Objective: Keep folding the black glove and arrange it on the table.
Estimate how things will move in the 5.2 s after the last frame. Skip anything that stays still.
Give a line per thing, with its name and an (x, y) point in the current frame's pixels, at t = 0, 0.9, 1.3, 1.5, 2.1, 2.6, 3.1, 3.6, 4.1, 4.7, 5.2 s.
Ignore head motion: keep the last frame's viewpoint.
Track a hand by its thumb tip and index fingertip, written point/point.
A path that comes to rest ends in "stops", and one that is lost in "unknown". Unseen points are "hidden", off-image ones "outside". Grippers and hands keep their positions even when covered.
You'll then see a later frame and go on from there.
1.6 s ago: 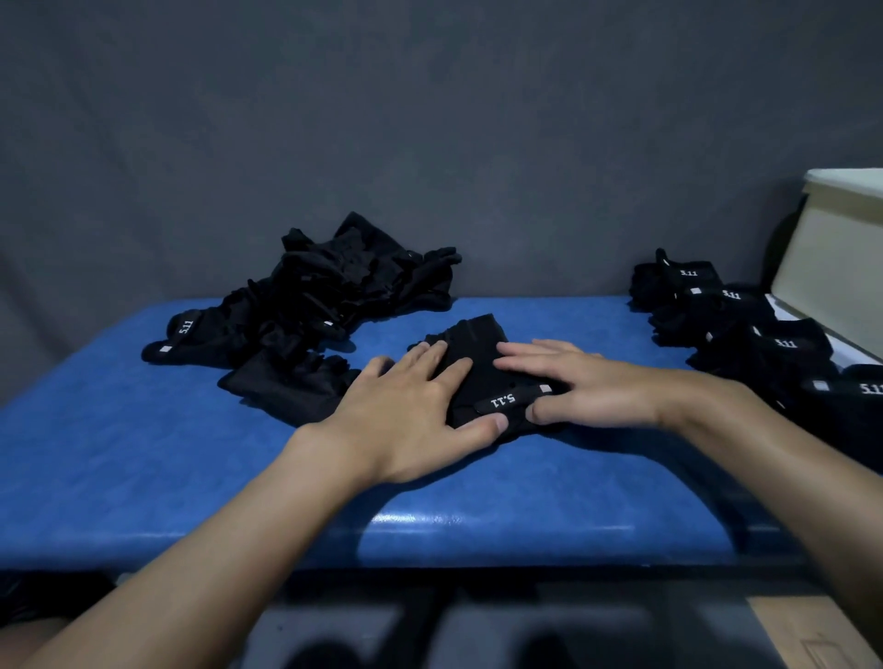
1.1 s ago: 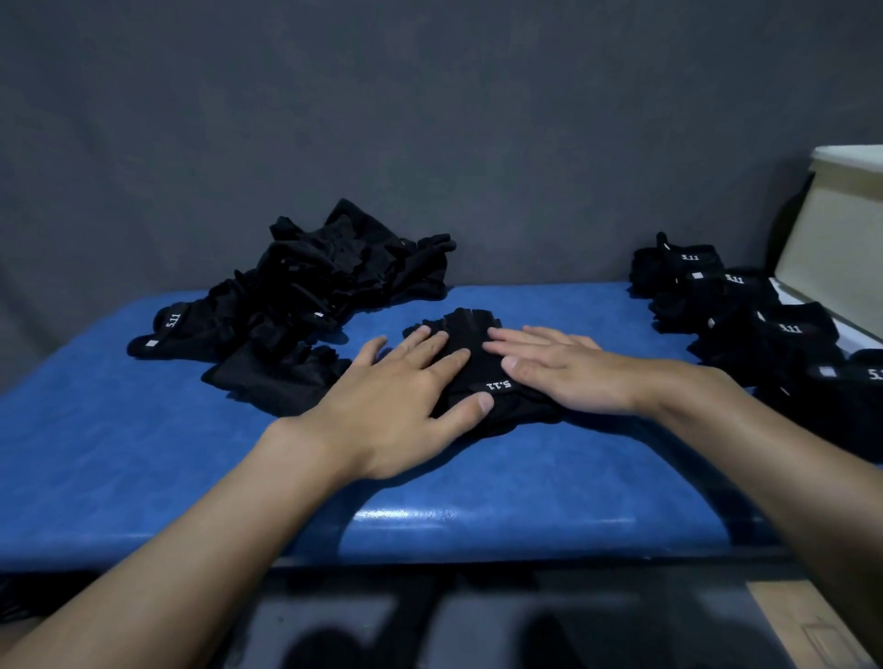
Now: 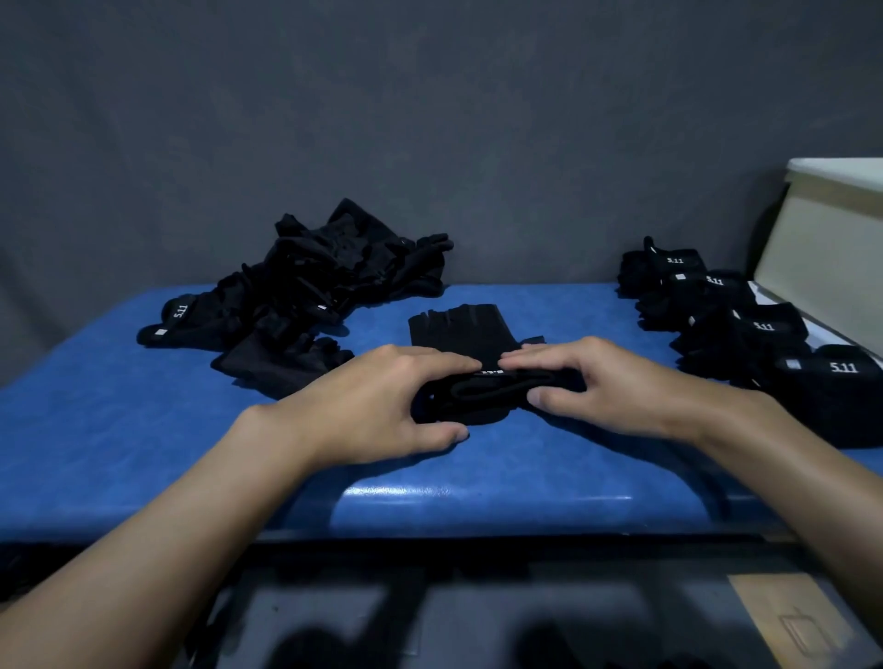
black 5.11 fingerless glove: (473, 368) (485, 370) (473, 361) (466, 359) (468, 357) (470, 355) (543, 305) (557, 285) stops
left hand: (469, 429)/(486, 353) (452, 341)/(460, 337) (454, 342)/(452, 328) (449, 335)/(446, 329) (464, 358)/(453, 338) (456, 366)/(450, 331) (531, 310)/(521, 290) (545, 291)/(539, 270) (545, 289)/(542, 267) (544, 289)/(529, 270) (540, 282)/(532, 266)
right hand: (526, 396)/(492, 363) (519, 377)/(505, 346) (500, 339)/(493, 315) (492, 337)/(487, 291) (485, 365)/(471, 332) (489, 370)/(476, 325) (558, 311)/(547, 285) (571, 292)/(560, 261) stops

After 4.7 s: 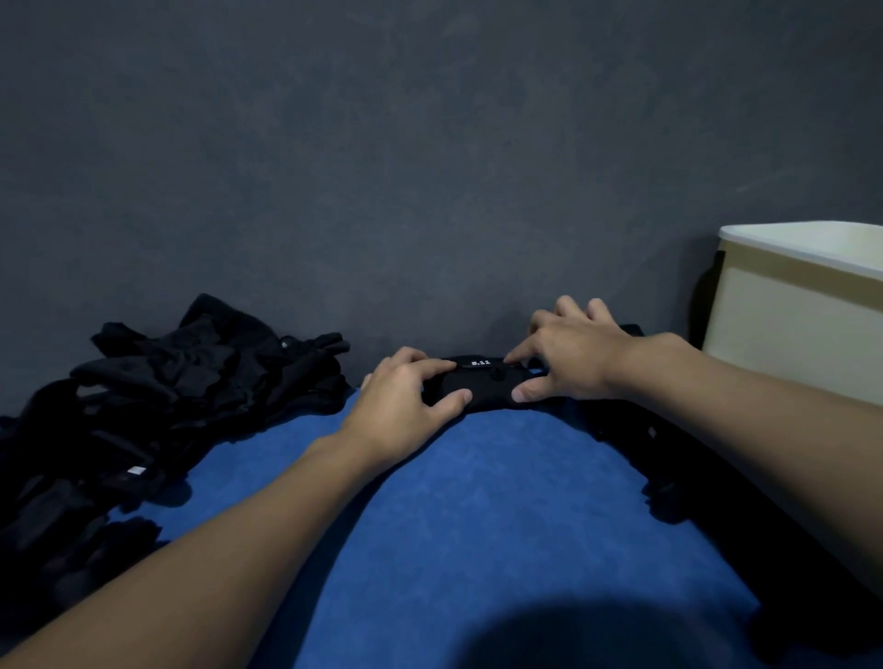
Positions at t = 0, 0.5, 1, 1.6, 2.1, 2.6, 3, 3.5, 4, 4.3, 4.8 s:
black fingerless glove: (66, 555) (66, 555) (66, 555) (66, 555) (106, 604) (155, 575) (157, 514) (210, 586) (209, 621) (212, 617) (190, 627)
left hand: (470, 390)/(452, 362) (464, 382)/(455, 359) (451, 365)/(458, 331) outside outside/(22, 568) (10, 597)/(20, 528) (26, 583)/(16, 472) (136, 631)/(145, 542) outside/(170, 543) outside/(198, 556) outside/(182, 562)
right hand: (501, 390)/(493, 355) (500, 389)/(496, 348) (490, 389)/(484, 338) (107, 634)/(132, 547) outside outside/(95, 579) (170, 569)/(152, 478) (194, 650)/(200, 514) (202, 605)/(192, 536) outside/(205, 570) outside/(214, 549)

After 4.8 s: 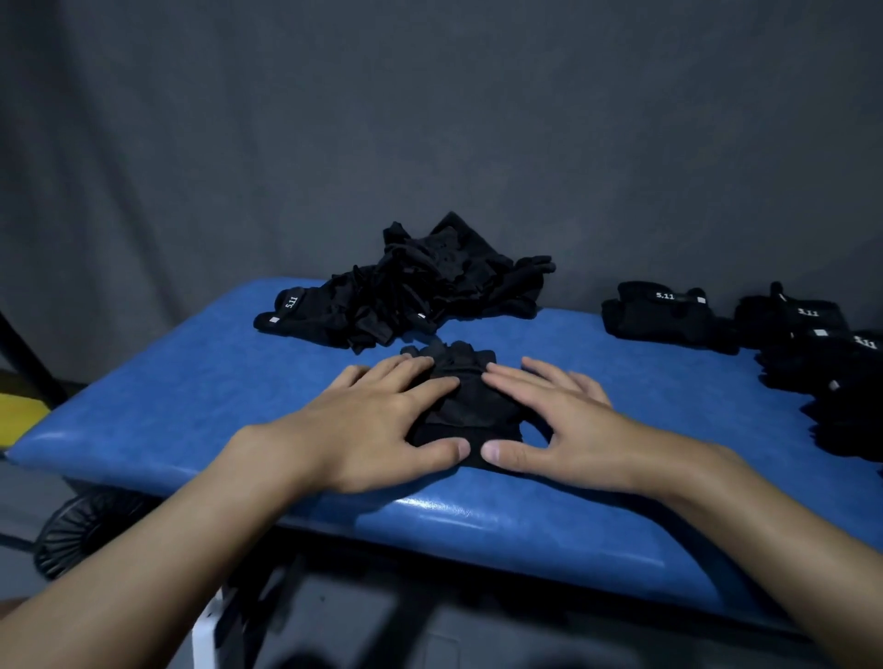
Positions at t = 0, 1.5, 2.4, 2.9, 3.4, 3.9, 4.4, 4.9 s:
black fingerless glove: (470, 403) (461, 427) (461, 427) (461, 427) (461, 427) (461, 427) (461, 427) (477, 446)
black 5.11 fingerless glove: (315, 313) (323, 307) (301, 295) (323, 274) (450, 296) (476, 389) (478, 387) (469, 380)
left hand: (468, 448)/(460, 370) (272, 328)/(284, 316) (243, 292)/(248, 269) (270, 244)/(271, 238) (389, 280)/(402, 275) (439, 370)/(455, 357) (442, 375)/(450, 356) (424, 364)/(436, 335)
right hand: (484, 452)/(478, 369) (317, 370)/(312, 326) (326, 289)/(283, 280) (365, 249)/(342, 209) (493, 252)/(475, 241) (517, 375)/(505, 339) (507, 384)/(501, 351) (498, 391)/(495, 367)

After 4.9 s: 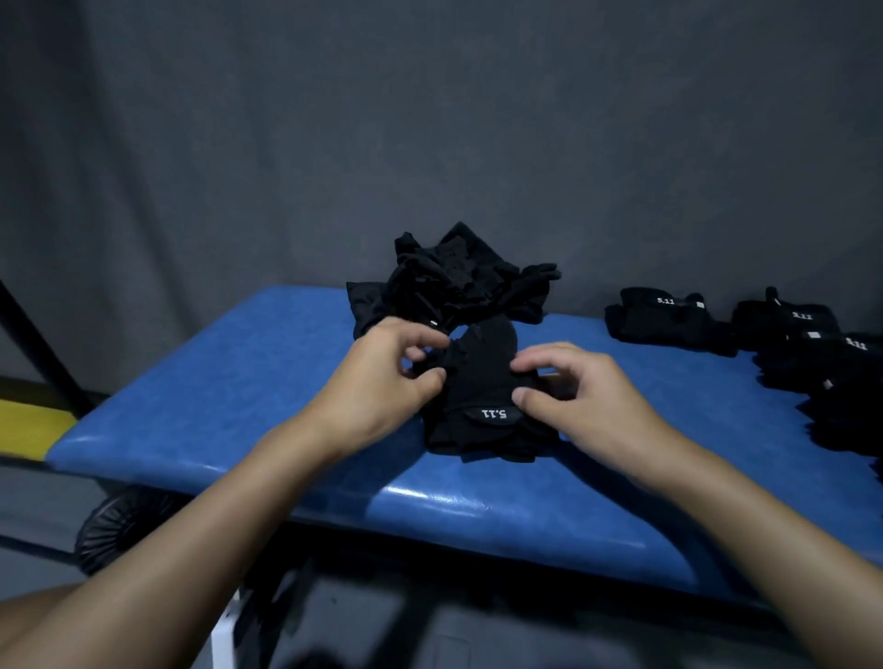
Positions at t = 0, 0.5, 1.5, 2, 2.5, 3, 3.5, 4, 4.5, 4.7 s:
black fingerless glove: (491, 444) (525, 471) (528, 471) (509, 469) (521, 471) (542, 477) (542, 480) (544, 480) (530, 477) (524, 476)
black 5.11 fingerless glove: (481, 382) (518, 402) (531, 389) (518, 388) (531, 404) (532, 403) (527, 406) stops
left hand: (440, 366)/(451, 339) (489, 407)/(492, 384) (504, 375)/(503, 329) (500, 374)/(490, 318) (510, 398)/(511, 371) (537, 465)/(552, 408) (533, 467)/(549, 412) (534, 471)/(554, 421) (521, 401)/(531, 390) (509, 409)/(517, 377)
right hand: (511, 391)/(508, 369) (542, 389)/(542, 368) (565, 391)/(544, 353) (555, 388)/(542, 352) (585, 396)/(569, 361) (591, 410)/(578, 383) (557, 413)/(537, 369) (581, 405)/(580, 395) (536, 418)/(535, 370) (539, 438)/(537, 375)

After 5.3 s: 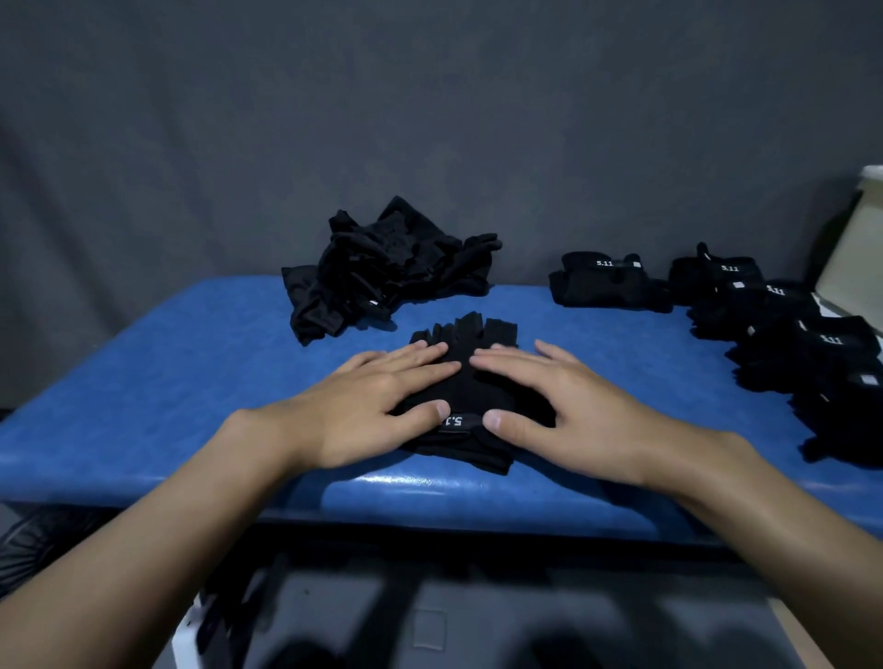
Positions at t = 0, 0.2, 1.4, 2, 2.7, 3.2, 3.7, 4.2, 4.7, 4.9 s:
black 5.11 fingerless glove: (468, 385) (465, 387) (463, 383) (470, 389) (469, 373) (467, 373) (479, 370) (475, 376) stops
left hand: (446, 405)/(463, 357) (446, 407)/(464, 360) (431, 469)/(456, 372) (444, 396)/(444, 382) (447, 342)/(437, 350) (444, 334)/(435, 331) (463, 373)/(464, 342) (456, 388)/(457, 345) stops
right hand: (477, 416)/(465, 351) (483, 427)/(465, 378) (500, 411)/(471, 421) (491, 416)/(492, 392) (488, 348)/(494, 318) (486, 346)/(500, 318) (494, 359)/(484, 328) (494, 391)/(481, 345) (507, 376)/(488, 354) (502, 382)/(486, 354)

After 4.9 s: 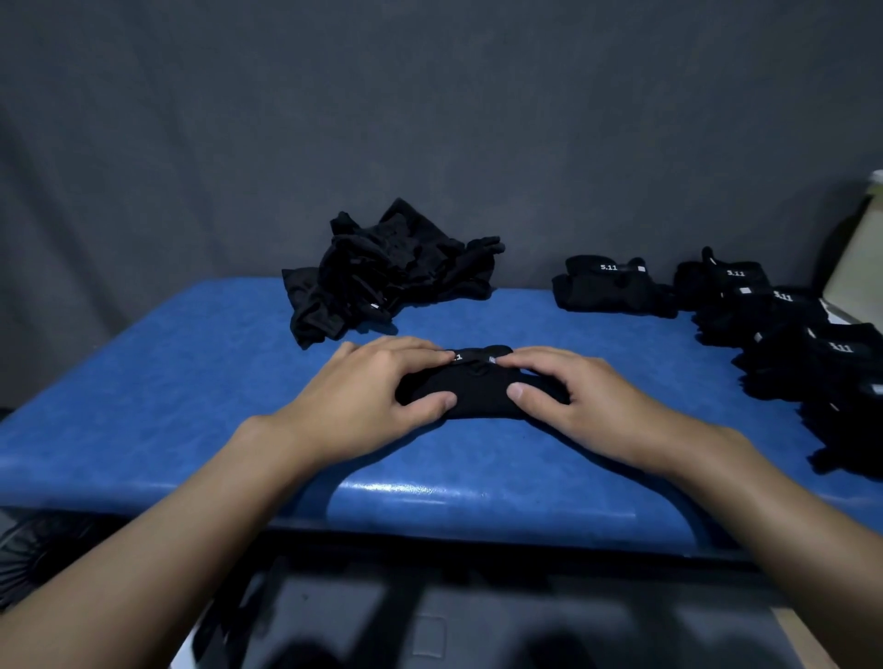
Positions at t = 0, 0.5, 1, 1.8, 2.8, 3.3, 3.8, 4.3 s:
black 5.11 fingerless glove: (479, 383) (495, 377) (514, 374) (573, 369) (587, 361) (614, 340) (615, 329) (614, 329)
left hand: (452, 395)/(456, 352) (463, 371)/(479, 359) (495, 382)/(503, 373) (531, 371)/(553, 355) (573, 351)/(570, 334) (607, 351)/(600, 322) (618, 340)/(594, 313) (616, 344)/(588, 322)
right hand: (505, 388)/(489, 359) (522, 368)/(517, 343) (521, 397)/(518, 367) (600, 374)/(584, 342) (598, 374)/(590, 340) (627, 349)/(622, 313) (631, 329)/(638, 312) (627, 333)/(639, 319)

